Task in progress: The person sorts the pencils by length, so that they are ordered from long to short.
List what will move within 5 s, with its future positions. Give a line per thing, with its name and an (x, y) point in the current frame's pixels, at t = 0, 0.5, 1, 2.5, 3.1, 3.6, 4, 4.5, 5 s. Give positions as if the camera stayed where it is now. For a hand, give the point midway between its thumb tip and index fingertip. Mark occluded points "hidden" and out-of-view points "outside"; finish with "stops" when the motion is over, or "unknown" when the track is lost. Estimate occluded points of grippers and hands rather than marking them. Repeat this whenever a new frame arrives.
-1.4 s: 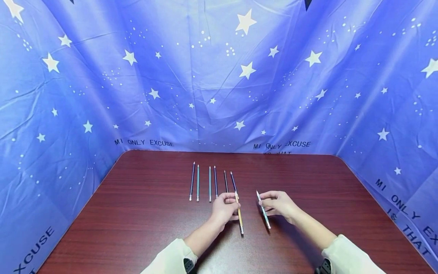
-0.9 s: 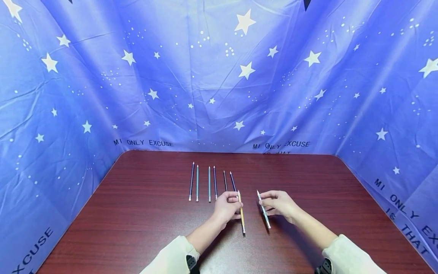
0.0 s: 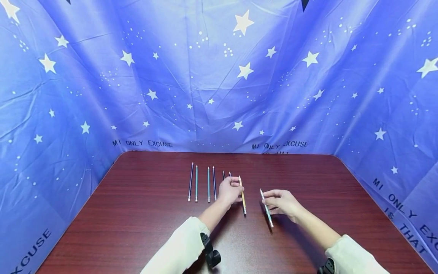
yellow pencil: (243, 196) (243, 187) stops
pale mint green pencil: (266, 209) (266, 210) (266, 211) (268, 208) (266, 196) (261, 191) (257, 188) (255, 185) (250, 185)
left hand: (245, 185) (245, 176) (245, 175) (244, 182) stops
right hand: (266, 200) (266, 200) (266, 202) (268, 198) (266, 189) (262, 183) (259, 181) (256, 179) (251, 179)

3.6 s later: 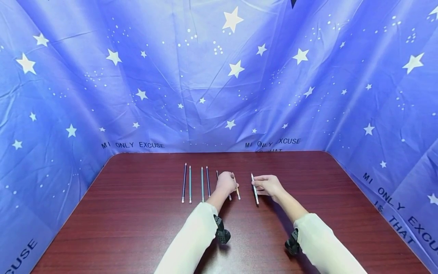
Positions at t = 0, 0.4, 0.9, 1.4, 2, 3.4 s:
pale mint green pencil: (255, 190) (251, 187) (249, 184) (244, 184) stops
right hand: (256, 182) (252, 180) (250, 177) (245, 178) stops

